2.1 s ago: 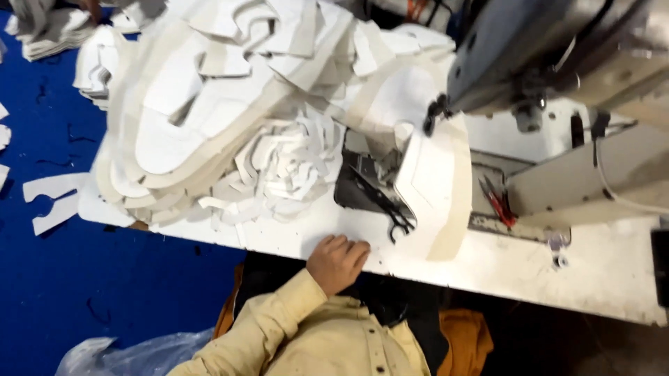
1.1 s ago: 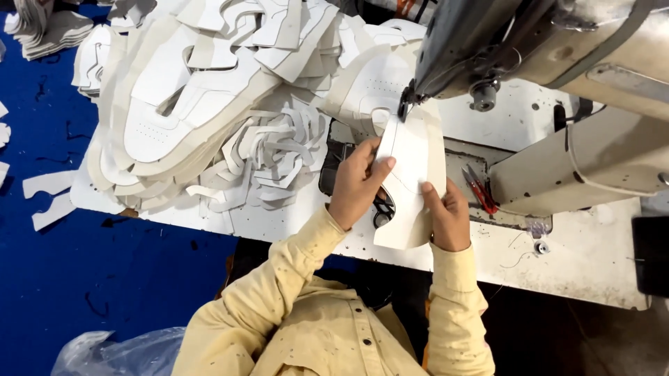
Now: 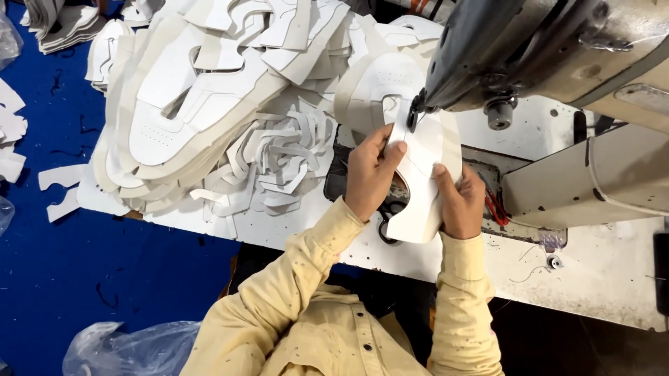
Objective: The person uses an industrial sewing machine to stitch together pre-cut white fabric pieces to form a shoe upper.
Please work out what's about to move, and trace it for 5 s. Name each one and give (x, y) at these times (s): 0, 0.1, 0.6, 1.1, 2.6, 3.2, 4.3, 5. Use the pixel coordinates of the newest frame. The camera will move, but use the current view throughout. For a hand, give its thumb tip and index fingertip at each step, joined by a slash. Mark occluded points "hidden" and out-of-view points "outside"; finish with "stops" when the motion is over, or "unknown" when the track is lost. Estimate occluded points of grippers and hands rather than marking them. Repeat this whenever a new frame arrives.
white and beige shoe upper: (410, 136) (412, 133) (416, 132) (413, 134) (413, 134) (395, 142) (375, 139) (401, 119)
left hand: (403, 142)/(404, 125) (405, 136)/(407, 120) (389, 190)/(388, 165) (364, 225)/(366, 223) (369, 232)/(365, 232) (402, 191)/(378, 151) (358, 164)/(357, 145) (369, 107)/(375, 99)
right hand: (438, 167)/(434, 161) (439, 160)/(434, 155) (441, 156)/(434, 155) (449, 226)/(420, 236) (437, 222)/(417, 229) (437, 158)/(451, 120) (394, 160)/(417, 124) (408, 148)/(433, 122)

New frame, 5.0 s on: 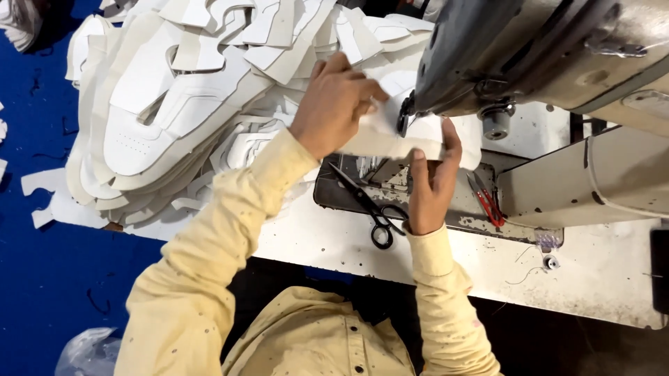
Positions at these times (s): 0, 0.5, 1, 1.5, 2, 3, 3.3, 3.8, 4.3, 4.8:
white and beige shoe upper: (408, 120) (378, 108) (435, 180) stops
white and beige shoe upper: (172, 99) (172, 99) (140, 89) (293, 236) (378, 235) (361, 232) (366, 234) stops
small curved white fabric strip: hidden hidden hidden hidden hidden (282, 227) (342, 251) (355, 236) stops
left hand: (375, 108)/(380, 100) (197, 106)/(133, 85) (135, 98)/(45, 74) (239, 271)/(229, 218) (357, 266)/(356, 245) (275, 225)/(275, 218) (332, 245)/(332, 240) (342, 225)/(341, 219) stops
right hand: (416, 150)/(441, 122) (443, 149)/(452, 117) (410, 262)/(403, 248) (361, 293)/(339, 251) (387, 267)/(406, 239) (363, 265)/(369, 241) (364, 261)/(369, 239) (355, 274)/(367, 237) stops

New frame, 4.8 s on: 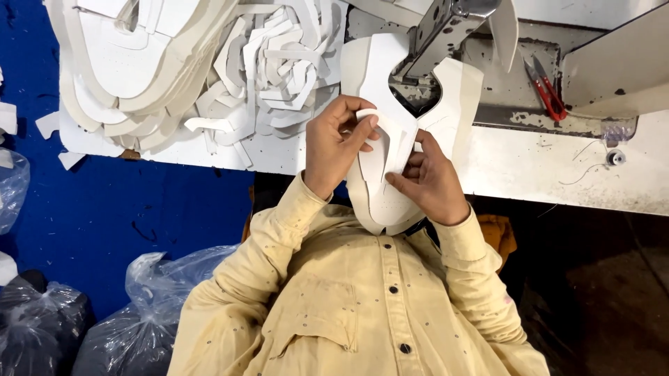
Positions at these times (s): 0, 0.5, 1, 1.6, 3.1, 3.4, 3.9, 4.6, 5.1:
white and beige shoe upper: (405, 131) (406, 122) (403, 126) (402, 125) (421, 128) (419, 120) (405, 131) (408, 128) (403, 132)
small curved white fabric strip: (390, 131) (393, 124) (395, 126) (391, 124) (422, 125) (419, 120) (399, 132) (400, 139) (399, 145)
left hand: (375, 118)/(372, 110) (357, 142)/(354, 121) (386, 171)/(379, 145) (383, 170)/(375, 146) (396, 184)/(390, 145) (396, 176)/(388, 139) (387, 180)/(378, 145) (378, 135)/(382, 125) (377, 133)/(377, 118)
right hand: (389, 177)/(402, 133) (394, 172)/(408, 132) (393, 168)/(408, 128) (405, 157)/(406, 126) (420, 172)/(443, 133) (417, 168)/(439, 124) (398, 177)/(417, 135) (397, 181)/(414, 141) (395, 182)/(411, 142)

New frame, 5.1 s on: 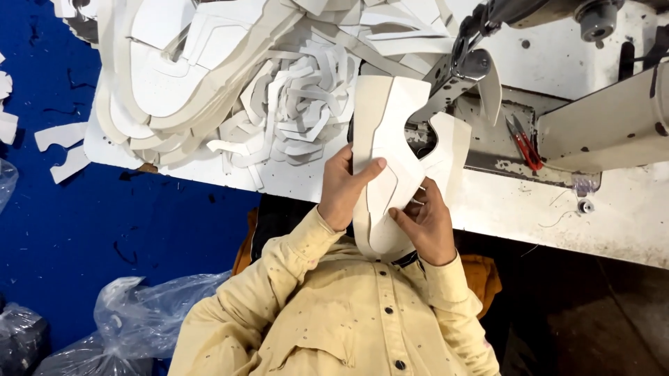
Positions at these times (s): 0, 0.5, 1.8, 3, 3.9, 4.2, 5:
white and beige shoe upper: (402, 165) (402, 163) (407, 158) (421, 164) (412, 108) (424, 94) (414, 83)
small curved white fabric strip: (398, 175) (399, 173) (401, 173) (411, 175) (425, 100) (427, 82) (427, 68)
left hand: (382, 162)/(382, 151) (380, 160)/(380, 149) (387, 154)/(386, 143) (416, 159)/(415, 144) (440, 76)/(442, 61) (444, 57)/(453, 42) (442, 54)/(440, 32)
right hand: (393, 209)/(408, 175) (392, 209)/(407, 174) (390, 205)/(408, 176) (411, 192)/(405, 184) (431, 109)/(418, 112) (431, 93)/(418, 100) (424, 79)/(412, 88)

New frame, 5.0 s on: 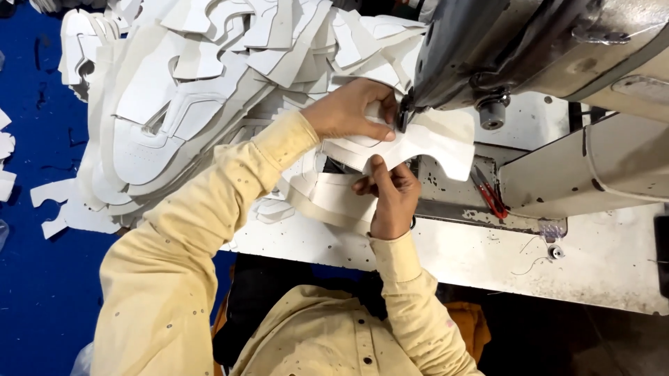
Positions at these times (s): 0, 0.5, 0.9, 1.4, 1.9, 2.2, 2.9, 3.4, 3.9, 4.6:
white and beige shoe upper: (371, 71) (371, 71) (371, 71) (371, 71) (371, 71) (371, 71) (371, 71) (321, 101) (180, 135) (161, 163)
white and beige shoe upper: (371, 162) (372, 180) (362, 182) (365, 181) (400, 184) (410, 183) (404, 195) stops
small curved white fabric strip: (382, 149) (388, 162) (383, 162) (380, 152) (393, 161) (393, 167) (396, 174) stops
black scissors: hidden (388, 240) (388, 240) (388, 240) hidden hidden hidden hidden (358, 220) (368, 215)
left hand: (391, 140)/(390, 119) (393, 146)/(383, 125) (391, 146)/(382, 120) (388, 134)/(383, 110) (388, 148)/(366, 119) (388, 154)/(362, 129) (336, 103)/(329, 100) (355, 87)/(358, 76) (299, 129)/(285, 131) (272, 162)/(224, 125)
right hand: (379, 159)/(371, 165) (400, 160)/(391, 161) (401, 155)/(391, 162) (407, 146)/(388, 174) (464, 224)/(459, 195) (492, 202)/(489, 167) (402, 240)/(404, 224) (380, 233)/(385, 209) (352, 231)/(362, 236) (382, 233)/(392, 218)

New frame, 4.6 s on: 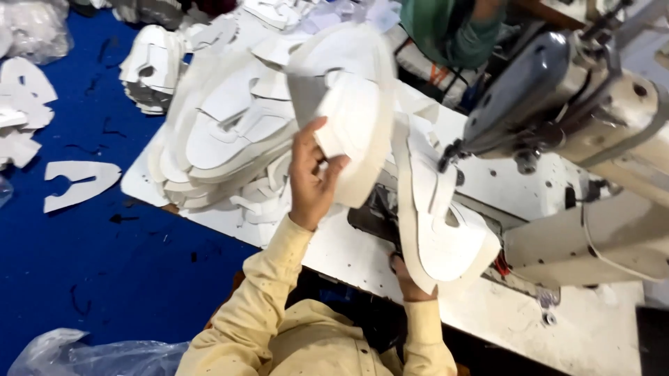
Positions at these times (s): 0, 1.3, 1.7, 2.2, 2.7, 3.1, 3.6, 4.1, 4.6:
white and beige shoe upper: (343, 110) (376, 107) (361, 93) (337, 13) (355, 87) stops
white and beige shoe upper: (439, 209) (439, 209) (439, 209) (439, 209) (439, 209) (435, 203) (430, 199) stops
small curved white fabric strip: (439, 193) (439, 193) (439, 193) (439, 193) (439, 193) (439, 193) (433, 183) stops
black scissors: (391, 230) (388, 223) (386, 221) (387, 224) (383, 214) hidden hidden hidden hidden
left hand: (347, 155)/(322, 118) (353, 183)/(364, 175) (335, 171)/(333, 154) (318, 52)/(308, 7) (353, 181)/(340, 155) (390, 184)/(385, 155) (421, 171)/(415, 149) (424, 174)/(417, 148) (424, 176)/(416, 147)
right hand: (393, 254)/(404, 243) (400, 255)/(408, 247) (403, 255)/(409, 248) (402, 259)/(410, 247) (400, 263)/(405, 255) (476, 268)/(487, 258) (433, 209)/(436, 179) (430, 205)/(433, 177) (452, 220)/(461, 196)

